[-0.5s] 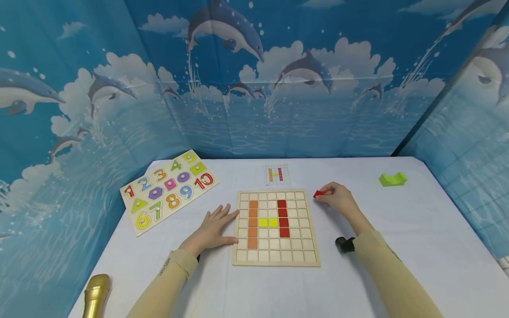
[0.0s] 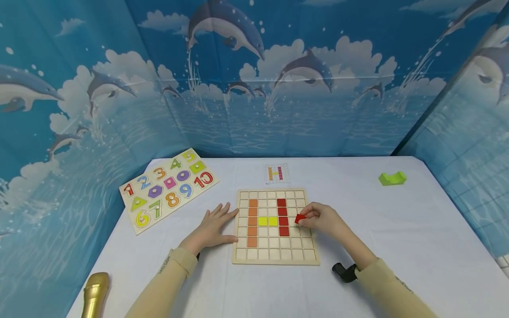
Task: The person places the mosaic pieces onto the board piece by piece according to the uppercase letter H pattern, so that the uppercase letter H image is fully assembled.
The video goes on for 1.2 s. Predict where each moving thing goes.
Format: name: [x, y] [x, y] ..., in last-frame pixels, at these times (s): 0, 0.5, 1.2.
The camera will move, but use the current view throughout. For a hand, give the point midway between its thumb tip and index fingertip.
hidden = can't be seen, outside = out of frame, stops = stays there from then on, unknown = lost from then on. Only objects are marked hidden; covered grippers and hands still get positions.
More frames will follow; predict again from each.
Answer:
red square mosaic tile: [300, 218] [285, 240] [285, 242]
right hand: [308, 219] [294, 240] [294, 242]

